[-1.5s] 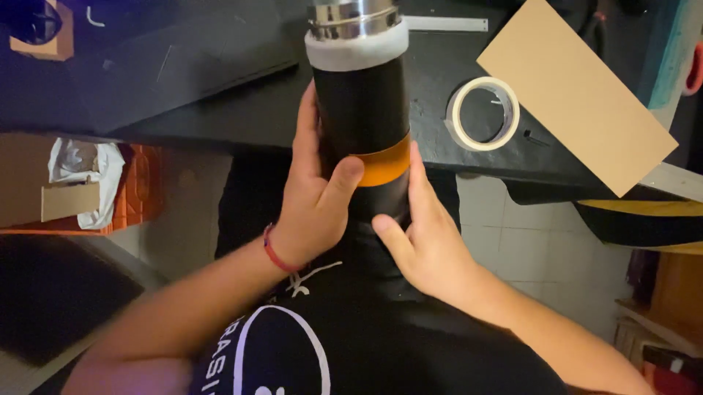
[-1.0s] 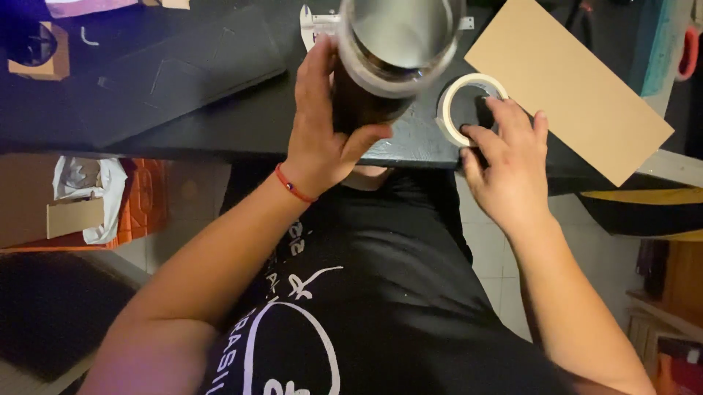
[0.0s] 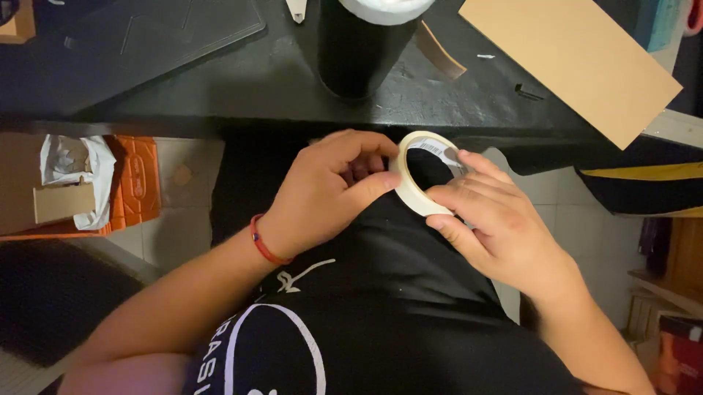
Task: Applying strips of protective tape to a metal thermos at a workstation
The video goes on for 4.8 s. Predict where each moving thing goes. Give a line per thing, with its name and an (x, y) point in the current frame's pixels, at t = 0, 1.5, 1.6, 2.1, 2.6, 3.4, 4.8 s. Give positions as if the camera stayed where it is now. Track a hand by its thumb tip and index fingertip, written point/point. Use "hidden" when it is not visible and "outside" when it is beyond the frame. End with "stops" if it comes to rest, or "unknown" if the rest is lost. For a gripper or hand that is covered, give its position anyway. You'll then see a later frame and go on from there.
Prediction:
black metal thermos: (365, 38) (365, 38) (365, 38) (365, 38) (347, 5) (369, 250) (352, 237)
roll of masking tape: (431, 173) (544, 33) (529, 41) (523, 59) stops
torn strip of white masking tape: hidden (410, 192) (393, 207) (439, 158) (615, 79) (506, 140) (463, 313)
orange-brown strip: (439, 53) (439, 53) (439, 53) (439, 53) (450, 28) (362, 175) (381, 227)
left hand: (393, 179)/(396, 170) (418, 211)/(436, 156) (406, 198)/(413, 129) (398, 168)/(401, 114) (364, 76)/outside (317, 226)/(367, 219) (337, 240)/(371, 208)
right hand: (431, 220)/(427, 204) (503, 58)/outside (491, 64)/(522, 3) (440, 166)/(443, 174) (489, 167)/(584, 65) (447, 278)/(477, 134) (405, 260)/(412, 253)

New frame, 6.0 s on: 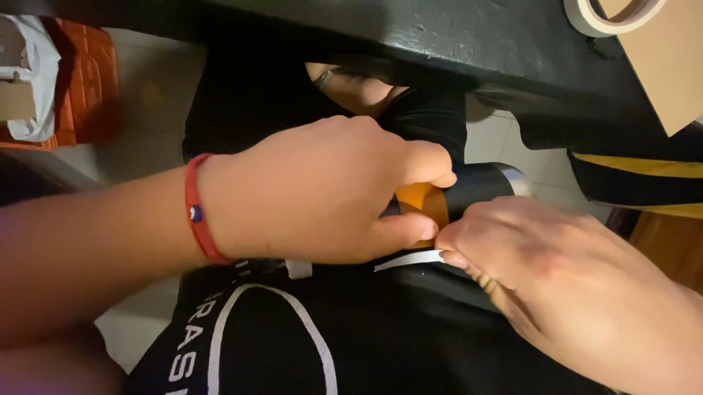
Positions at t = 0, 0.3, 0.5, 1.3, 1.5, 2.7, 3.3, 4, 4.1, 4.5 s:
black metal thermos: (406, 208) (419, 212) (426, 216) (425, 219) (426, 218) (381, 219) (386, 213) stops
torn strip of white masking tape: (412, 260) (424, 253) (420, 254) (411, 260) (412, 259) (388, 230) (414, 221) (420, 222) (420, 223) (425, 217)
orange-brown strip: (423, 204) (427, 212) (427, 219) (422, 220) (423, 221) (410, 190) stops
left hand: (425, 229)/(418, 201) (400, 219)/(398, 219) (385, 215)/(377, 220) (409, 219)/(389, 224) (402, 215)/(377, 222) (407, 190)/(383, 202) (413, 207)/(414, 178) (409, 210)/(389, 189) stops
right hand: (464, 262)/(452, 262) (455, 256)/(463, 270) (441, 249)/(498, 281) (437, 248)/(505, 269) (431, 249)/(505, 277) (409, 234)/(406, 231) (450, 247)/(442, 226) (446, 256)/(420, 238) (447, 257)/(419, 238) (440, 265)/(408, 240)

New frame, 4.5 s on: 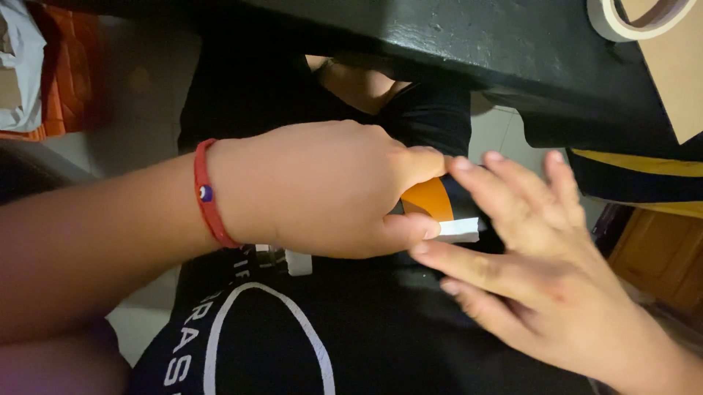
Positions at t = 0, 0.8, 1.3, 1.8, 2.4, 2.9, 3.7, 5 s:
black metal thermos: (401, 219) (408, 228) (407, 228) (405, 224) (411, 242) (403, 249) (407, 244) (415, 259)
torn strip of white masking tape: (442, 232) (442, 249) (439, 245) (443, 235) (422, 256) (416, 263) (443, 262) (446, 307)
orange-brown strip: (429, 200) (430, 217) (427, 214) (428, 206) (434, 228) (420, 237) (438, 231) (438, 262)
left hand: (427, 225)/(400, 202) (419, 259)/(452, 177) (421, 252)/(451, 175) (419, 245)/(448, 166) (404, 272)/(426, 234) (394, 281)/(392, 248) (404, 263)/(422, 226) (412, 323)/(380, 234)
right hand: (453, 279)/(423, 255) (472, 256)/(466, 255) (463, 251)/(460, 253) (479, 241)/(474, 240) (431, 256)/(437, 262) (421, 282)/(420, 290) (475, 223)/(458, 208) (487, 316)/(519, 311)

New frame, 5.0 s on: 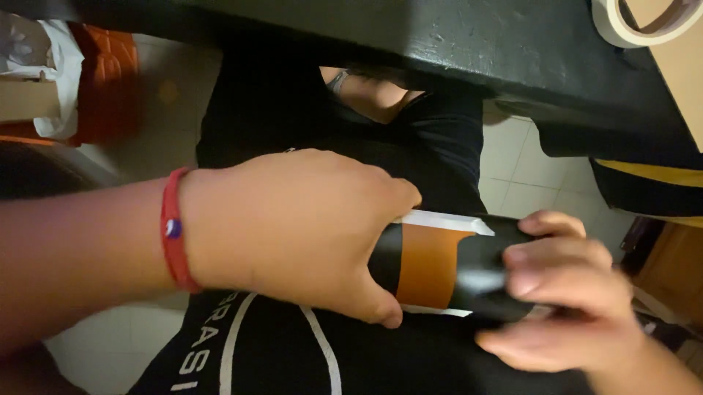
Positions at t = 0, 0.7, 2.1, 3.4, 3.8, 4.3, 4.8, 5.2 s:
black metal thermos: (406, 263) (670, 102) (544, 109) (517, 116) (483, 104) (461, 103) (465, 102) (465, 118)
torn strip of white masking tape: (434, 311) (565, 162) (471, 185) (410, 205) (400, 176) (387, 169) (379, 168) (381, 176)
orange-brown strip: (429, 267) (641, 193) (469, 199) (470, 194) (462, 169) (445, 161) (444, 170) (448, 178)
right hand: (480, 324)/(508, 318) (629, 372)/(495, 163) (428, 245)/(427, 159) (435, 247)/(414, 143) (426, 235)/(400, 140) (410, 231)/(397, 130) (410, 242)/(390, 136) (414, 250)/(388, 147)

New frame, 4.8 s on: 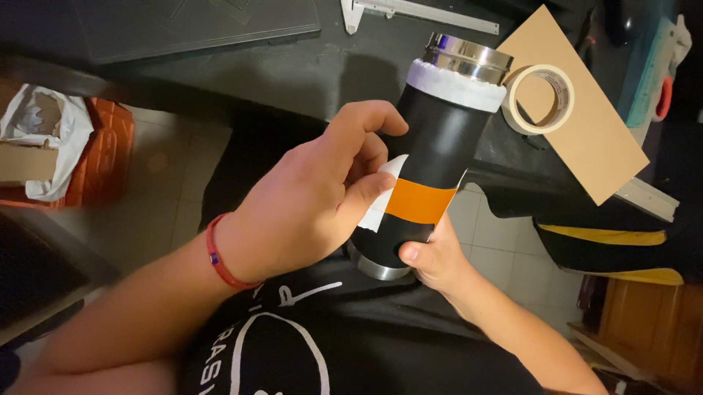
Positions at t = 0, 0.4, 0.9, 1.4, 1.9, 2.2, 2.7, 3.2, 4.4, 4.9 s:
torn strip of white masking tape: (382, 193) (384, 198) (385, 195) (387, 198) (386, 195) (388, 190) (397, 183) (401, 182) (393, 199) (400, 198)
orange-brown strip: (420, 202) (423, 206) (424, 203) (426, 204) (424, 202) (423, 201) (430, 198) (433, 194) (424, 219) (432, 207)
left hand: (382, 181)/(395, 136) (381, 183)/(396, 142) (385, 180)/(398, 136) (391, 182)/(398, 136) (391, 177)/(396, 134) (391, 181)/(391, 133) (405, 170)/(400, 172) (390, 202)/(406, 114) (363, 256)/(386, 211) (394, 196)/(417, 167)
right hand: (402, 248)/(380, 183) (405, 251)/(380, 190) (408, 250)/(381, 186) (411, 248)/(383, 190) (410, 246)/(380, 190) (410, 246)/(381, 186) (415, 243)/(384, 188) (422, 242)/(380, 197) (400, 268)/(382, 209) (416, 256)/(383, 190)

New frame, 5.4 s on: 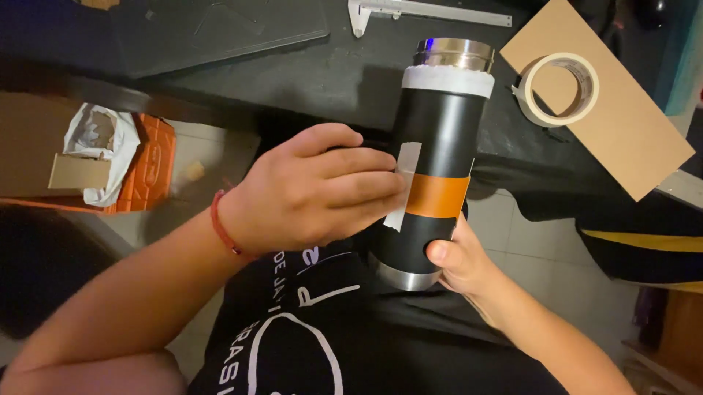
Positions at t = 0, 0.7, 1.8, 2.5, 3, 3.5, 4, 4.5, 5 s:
black metal thermos: (432, 165) (422, 166) (433, 161) (412, 159) (415, 159) (415, 165) (412, 161) (404, 170) (425, 211)
torn strip of white masking tape: (402, 187) (388, 182) (409, 189) (384, 191) (372, 188) (374, 193) (378, 191) (370, 211) (387, 261)
orange-brown strip: (437, 196) (424, 197) (438, 202) (423, 204) (417, 204) (419, 209) (416, 204) (407, 224) (425, 270)
left hand: (394, 198)/(406, 192) (394, 201)/(369, 203) (364, 212)/(369, 173) (378, 184)/(374, 109) (360, 171)/(359, 108) (356, 201)/(357, 123) (361, 224)/(360, 126) (383, 199)/(395, 129) (383, 233)/(405, 158)
right hand: (426, 246)/(390, 201) (410, 246)/(388, 201) (427, 247)/(383, 203) (411, 250)/(374, 198) (405, 251)/(377, 211) (406, 254)/(375, 211) (402, 250)/(369, 207) (396, 269)/(376, 205) (408, 304)/(383, 230)

